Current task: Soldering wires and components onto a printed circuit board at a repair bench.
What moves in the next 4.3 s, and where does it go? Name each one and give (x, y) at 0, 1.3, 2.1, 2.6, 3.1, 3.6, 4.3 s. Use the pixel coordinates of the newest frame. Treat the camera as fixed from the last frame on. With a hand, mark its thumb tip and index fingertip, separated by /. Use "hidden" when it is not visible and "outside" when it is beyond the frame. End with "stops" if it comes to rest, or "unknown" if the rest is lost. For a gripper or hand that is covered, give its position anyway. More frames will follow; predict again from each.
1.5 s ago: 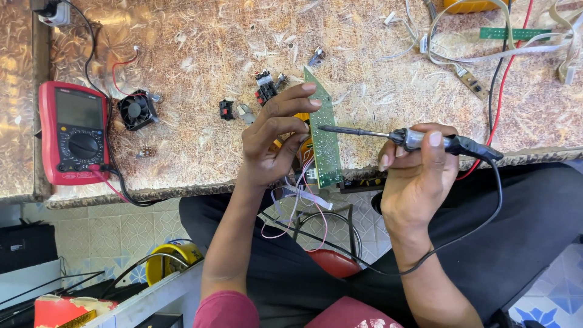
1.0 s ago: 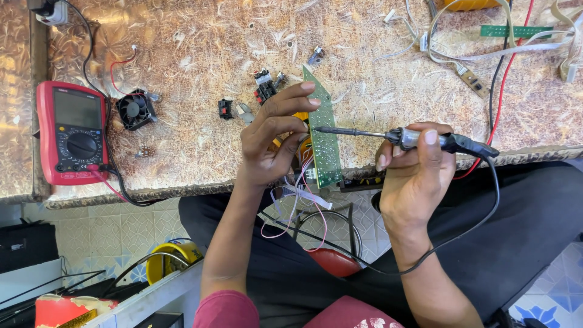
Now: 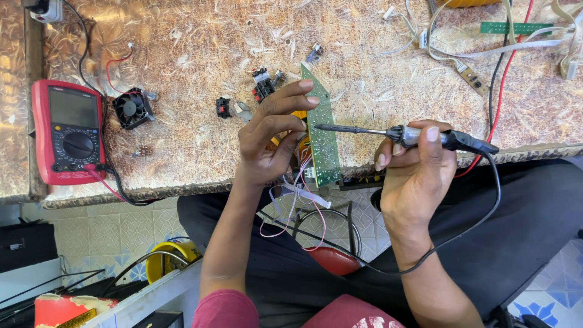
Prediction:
soldering iron: (407, 136) (503, 129) (433, 198) (461, 190) (345, 140) (405, 120) (422, 125)
green circuit board with yellow heatsink: (319, 130) (318, 129) (314, 130) (319, 128) (320, 123) (348, 111) (354, 127)
white ribbon wire: (304, 192) (304, 192) (304, 192) (304, 192) (304, 192) (350, 128) (301, 155)
left hand: (310, 130)/(310, 130) (297, 133)/(298, 135) (299, 135)/(302, 132) (301, 129)/(303, 131) (296, 134)/(295, 131) (331, 153)/(323, 133) (259, 177)/(268, 155)
right hand: (433, 133)/(413, 125) (524, 137)/(522, 137) (415, 210)/(425, 198) (433, 218)/(456, 192) (290, 176)/(316, 155) (361, 148)/(388, 126) (375, 142)/(406, 126)

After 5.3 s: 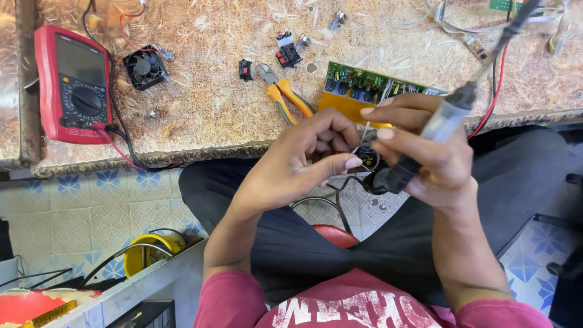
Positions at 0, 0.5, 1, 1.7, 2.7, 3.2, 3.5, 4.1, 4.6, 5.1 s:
soldering iron: (453, 109) (478, 89) (496, 76) (502, 97) (552, 106) (559, 99) (582, 106) (350, 166) (310, 160) (283, 166)
white ribbon wire: (362, 146) (353, 141) (337, 165) (335, 160) (352, 179) (362, 152) (361, 151) (364, 116) (354, 127) (362, 109)
left hand: (359, 160)/(354, 148) (343, 158)/(344, 150) (304, 203)/(312, 203) (336, 220)/(349, 140) (367, 173)/(370, 187) (367, 163)/(374, 160) (369, 164)/(377, 171) (347, 178)/(346, 168) (335, 195)/(333, 185) (314, 180)/(320, 179)
right hand: (376, 147)/(386, 137) (405, 114)/(421, 115) (429, 92)/(445, 98) (430, 130)/(445, 128) (472, 130)/(483, 123) (481, 131)/(490, 117) (503, 141)/(514, 124) (350, 184)/(339, 191) (329, 192)/(325, 187) (301, 141)/(291, 129)

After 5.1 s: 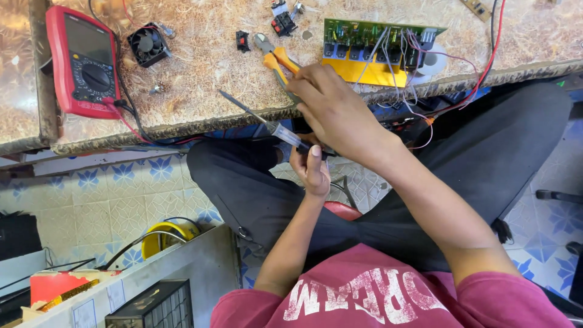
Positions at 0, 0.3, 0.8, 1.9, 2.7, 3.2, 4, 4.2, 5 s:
soldering iron: (282, 133) (281, 137) (308, 133) (336, 125) (333, 129) (334, 127) (337, 125) (336, 126) (331, 126)
orange-handled wire cutters: (278, 62) (278, 60) (329, 36) (409, 128) (412, 131) (410, 134) (403, 143) (403, 144) (394, 147)
white ribbon wire: (361, 77) (365, 78) (353, 130) (378, 117) (376, 125) (377, 128) (374, 136) (373, 136) (367, 136)
left hand: (314, 146)/(320, 145) (312, 146)/(314, 142) (346, 141)/(345, 129) (377, 125)/(375, 121) (371, 134)/(372, 131) (371, 139)/(373, 137) (374, 142)/(376, 141) (372, 142)/(374, 141) (363, 142)/(367, 145)
right hand: (297, 102)/(287, 89) (288, 106)/(285, 61) (367, 68)/(339, 27) (390, 128)/(396, 101) (381, 131)/(389, 123) (379, 136)/(384, 128) (377, 143)/(380, 133) (379, 143)/(381, 132) (398, 157)/(397, 143)

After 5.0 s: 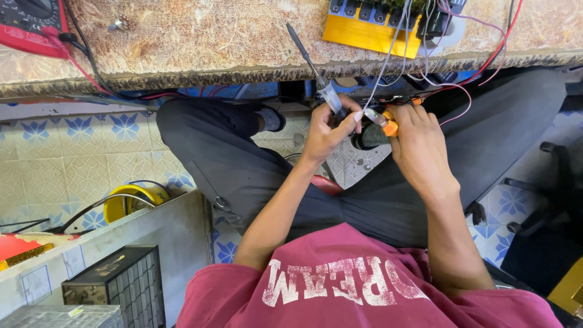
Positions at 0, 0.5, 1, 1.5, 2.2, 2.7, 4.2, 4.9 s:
soldering iron: (328, 93) (329, 96) (328, 96) (325, 94) (314, 93) (287, 107) (276, 153) (244, 162)
orange-handled wire cutters: (387, 123) (388, 122) (388, 120) (383, 120) (382, 118) (359, 146) (435, 195) (419, 218)
white ribbon wire: (366, 108) (364, 108) (366, 105) (366, 104) (336, 153) (331, 132) (354, 191) (315, 216)
left hand: (361, 114)/(364, 117) (359, 114)/(362, 115) (359, 115)/(361, 116) (357, 117)/(361, 115) (351, 113)/(356, 113) (328, 124)/(336, 123) (306, 160)/(318, 148) (281, 171)/(297, 157)
right hand: (389, 134)/(392, 119) (393, 133)/(399, 119) (397, 133)/(397, 116) (380, 129)/(381, 111) (371, 124)/(370, 111) (337, 153)/(338, 144) (402, 204)/(404, 194) (416, 222)/(400, 214)

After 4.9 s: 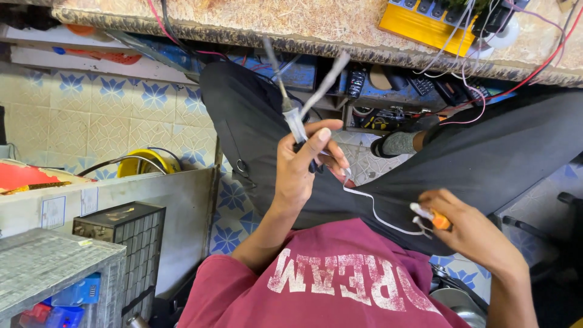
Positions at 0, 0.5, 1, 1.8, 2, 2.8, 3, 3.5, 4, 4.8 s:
soldering iron: (292, 118) (333, 147) (323, 141) (379, 50) (369, 47) (373, 57) (371, 60) (367, 71) (374, 72) (359, 58)
orange-handled wire cutters: (438, 219) (425, 139) (465, 121) (459, 92) (448, 84) (460, 80) (462, 80) (471, 89) (473, 95) (436, 104)
white ribbon wire: (348, 182) (374, 144) (375, 137) (416, 110) (402, 106) (399, 107) (401, 105) (408, 102) (416, 102) (399, 88)
left hand: (326, 133)/(342, 125) (366, 164)/(376, 155) (368, 171)/(367, 148) (435, 93)/(427, 71) (428, 82)/(421, 62) (426, 90)/(421, 81) (423, 92)/(420, 83) (414, 99)/(411, 87) (421, 103)/(419, 90) (403, 79)/(407, 69)
right hand: (434, 222)/(419, 212) (406, 134)/(384, 118) (422, 115)/(413, 110) (419, 90)/(413, 91) (407, 80)/(404, 82) (421, 76)/(411, 75) (423, 78)/(410, 77) (434, 86)/(425, 80) (438, 89)/(423, 78) (395, 96)/(393, 90)

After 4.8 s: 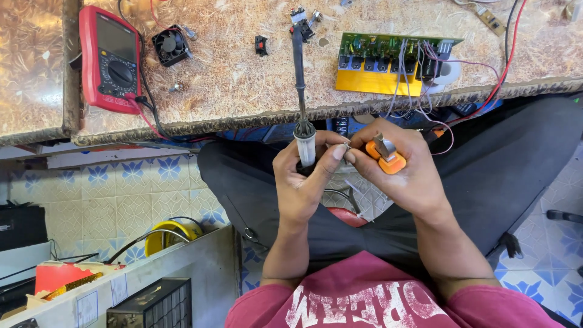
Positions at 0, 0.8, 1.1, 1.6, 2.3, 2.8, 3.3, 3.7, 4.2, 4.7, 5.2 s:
soldering iron: (304, 137) (315, 145) (320, 146) (328, 142) (326, 142) (330, 144) (336, 141) (328, 132) (307, 123) (312, 124) (321, 127)
orange-handled wire cutters: (386, 155) (388, 156) (388, 154) (393, 152) (390, 155) (386, 156) (386, 161) (386, 163) (388, 143) (382, 149) (376, 163)
white ribbon wire: (348, 150) (346, 154) (348, 156) (356, 165) (351, 157) (346, 159) (351, 168) (351, 161) (339, 157) (341, 142) (344, 149)
left hand: (347, 145)/(348, 136) (343, 152)/(345, 152) (343, 158)/(346, 156) (350, 159)/(352, 159) (346, 156)/(349, 157) (343, 158)/(342, 160) (348, 159)/(345, 165) (346, 153)/(348, 155) (333, 141)/(337, 141) (333, 138)/(336, 137) (339, 145)/(339, 144)
right hand: (349, 155)/(347, 150) (351, 151)/(352, 140) (352, 154)/(353, 146) (353, 161)/(359, 156) (351, 159)/(354, 155) (348, 158)/(349, 153) (354, 166)/(360, 158) (350, 161)/(358, 161) (354, 137)/(354, 115) (342, 143)/(344, 136) (343, 146)/(344, 143)

